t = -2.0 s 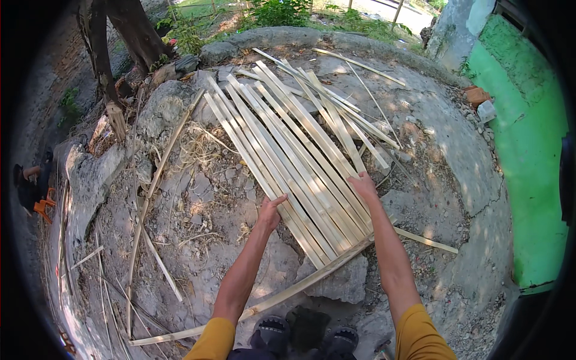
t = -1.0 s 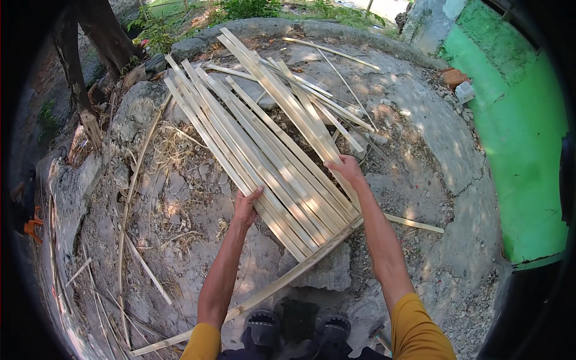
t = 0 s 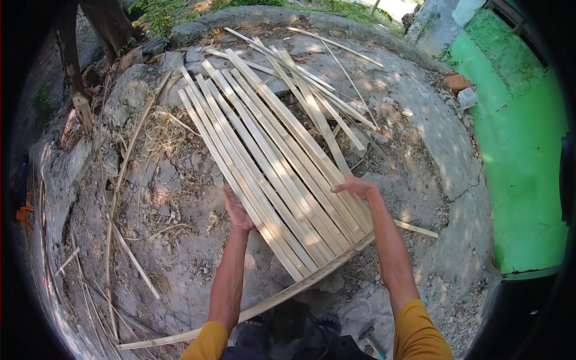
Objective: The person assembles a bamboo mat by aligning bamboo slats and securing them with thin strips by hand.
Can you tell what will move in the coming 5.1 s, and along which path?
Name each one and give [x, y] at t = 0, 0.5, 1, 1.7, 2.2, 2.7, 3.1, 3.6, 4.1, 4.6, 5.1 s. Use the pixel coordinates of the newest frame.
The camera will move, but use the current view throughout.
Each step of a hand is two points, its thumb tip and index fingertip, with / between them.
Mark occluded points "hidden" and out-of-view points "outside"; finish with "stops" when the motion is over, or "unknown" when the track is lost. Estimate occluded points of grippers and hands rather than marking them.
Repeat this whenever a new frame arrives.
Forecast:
bamboo slat mat with crosspiece: [284, 171] [284, 176] [285, 177] [282, 179] [265, 150] [282, 182] [278, 180] [278, 172] [272, 177] [274, 180] [275, 181]
right hand: [331, 185]/[327, 180] [334, 193]/[333, 175] [356, 240]/[380, 228] [362, 248]/[371, 247] [351, 241]/[358, 242] [363, 244]/[354, 235] [359, 243]/[348, 234] [363, 250]/[361, 242] [351, 253]/[352, 241] [339, 262]/[340, 252] [325, 273]/[330, 272]

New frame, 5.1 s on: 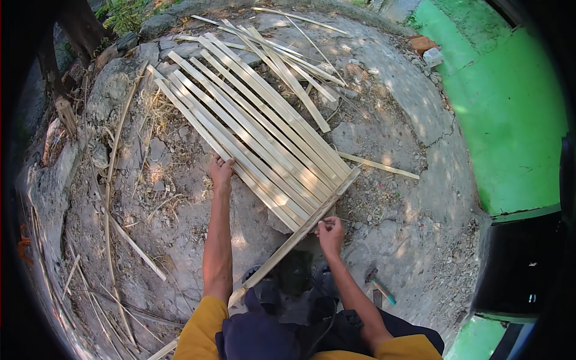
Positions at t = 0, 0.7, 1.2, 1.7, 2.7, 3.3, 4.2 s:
left hand: [232, 155]/[226, 149] [228, 150]/[229, 148] [227, 145]/[229, 147] [240, 144]/[240, 141] [244, 142]/[238, 141] [241, 139]/[232, 137] [239, 140]/[234, 143]
right hand: [320, 220]/[323, 218] [306, 234]/[305, 231] [304, 231]/[301, 231] [305, 232]/[304, 230] [303, 231]/[309, 232] [302, 230]/[311, 226] [303, 229]/[312, 225]

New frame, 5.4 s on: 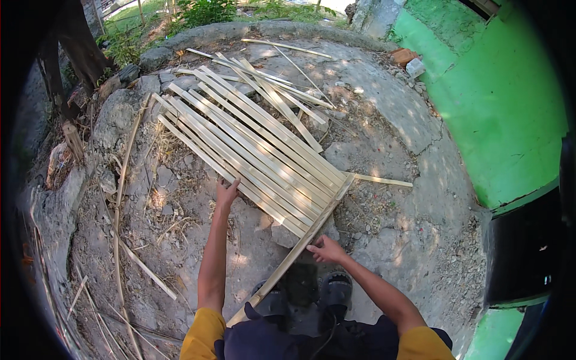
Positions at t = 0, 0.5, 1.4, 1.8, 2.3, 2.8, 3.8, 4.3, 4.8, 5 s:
bamboo slat mat with crosspiece: [258, 157] [252, 158] [252, 157] [244, 155] [246, 156] stops
wide bamboo slat: [284, 108] [284, 108] [284, 108] [281, 105] [292, 100] [351, 181] [239, 208] [236, 199] [238, 203] [244, 201]
left hand: [236, 176]/[229, 175] [268, 290]/[258, 280] [256, 295]/[250, 288] [252, 295]/[249, 291] [251, 293]/[249, 290] [234, 274]/[232, 272] [245, 214]/[240, 210] [240, 204]/[235, 200] [246, 212]/[240, 207] [250, 213]/[243, 208]
right hand: [308, 245]/[316, 242] [368, 264]/[368, 256] [357, 187]/[355, 183] [308, 145]/[312, 141] [331, 136]/[328, 138] [396, 234]/[391, 231] [306, 257]/[304, 254] [301, 247]/[299, 245] [307, 251]/[306, 250] [314, 254]/[314, 252]

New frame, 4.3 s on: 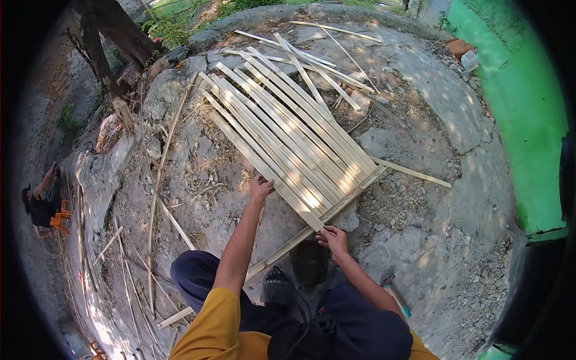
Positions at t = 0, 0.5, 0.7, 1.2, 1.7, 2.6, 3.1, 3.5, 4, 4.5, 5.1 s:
wide bamboo slat: [265, 171] [265, 175] [270, 174] [258, 166] [260, 168] [273, 157] [274, 147] [160, 119] [171, 151] stops
pale bamboo slat: [320, 72] [320, 72] [320, 72] [320, 72] [320, 72] [320, 72] [320, 72] [320, 72] [320, 72] [325, 74] [384, 203]
left hand: [273, 177]/[269, 173] [277, 184]/[272, 180] [279, 186]/[275, 181] [266, 173]/[261, 168] [269, 177]/[264, 172] [282, 171]/[277, 164] [278, 155]/[272, 146] [128, 142]/[122, 139] [195, 231]/[200, 222] [192, 222]/[194, 215] [304, 221]/[292, 228]
right hand: [322, 227]/[321, 225] [327, 232]/[327, 231] [333, 236]/[333, 235] [316, 225]/[317, 224] [316, 229]/[320, 227] [331, 226]/[331, 224] [330, 240]/[328, 229] [351, 237]/[349, 230] [370, 116]/[373, 114] [358, 111]/[356, 112] [429, 296]/[428, 293]

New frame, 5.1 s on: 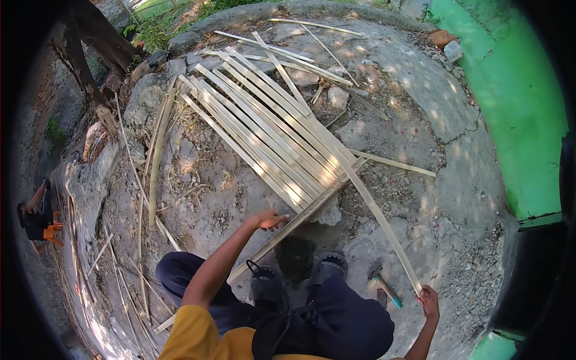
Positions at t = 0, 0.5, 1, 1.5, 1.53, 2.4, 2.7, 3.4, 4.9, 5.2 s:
pale bamboo slat: [367, 196] [366, 258] [367, 286] [346, 274] [343, 270] [267, 190] [260, 188] [251, 184] [241, 166] [241, 166]
left hand: [289, 218]/[278, 225] [295, 222]/[294, 227] [294, 221]/[293, 227] [294, 221]/[292, 226] [293, 220]/[292, 226] [284, 216]/[280, 219] [276, 198]/[274, 203] [263, 190]/[263, 190] [250, 170]/[250, 170] [251, 171]/[251, 170]
right hand: [421, 288]/[419, 285] [423, 357]/[423, 351] outside [413, 353]/[411, 352] [412, 351]/[410, 350] [336, 251]/[334, 248] [327, 244]/[324, 241] [318, 237]/[315, 234] [307, 227]/[305, 224] [307, 227]/[305, 224]

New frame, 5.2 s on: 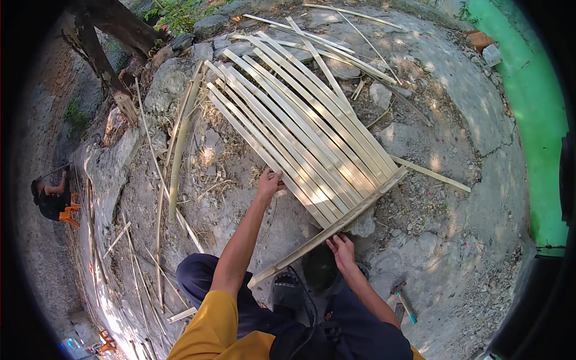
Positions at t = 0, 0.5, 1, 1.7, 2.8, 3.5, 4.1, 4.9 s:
pale bamboo slat: [269, 160] [262, 163] [237, 159] [173, 109] [171, 153] stops
long narrow bamboo slat: [427, 171] [427, 171] [427, 171] [427, 171] [446, 188] [475, 192] [296, 202] [272, 174]
left hand: [280, 168]/[280, 167] [272, 169]/[272, 168] [238, 156]/[244, 158] [168, 150]/[162, 144] [202, 205]/[201, 203] [308, 200]/[308, 196] [287, 183]/[284, 175] [266, 161]/[263, 156]
right hand: [335, 233]/[333, 229] [334, 235]/[332, 232] [343, 252]/[341, 248] [378, 237]/[378, 232] [468, 197]/[465, 192] [501, 268]/[500, 263] [329, 235]/[330, 223] [342, 257]/[341, 250]

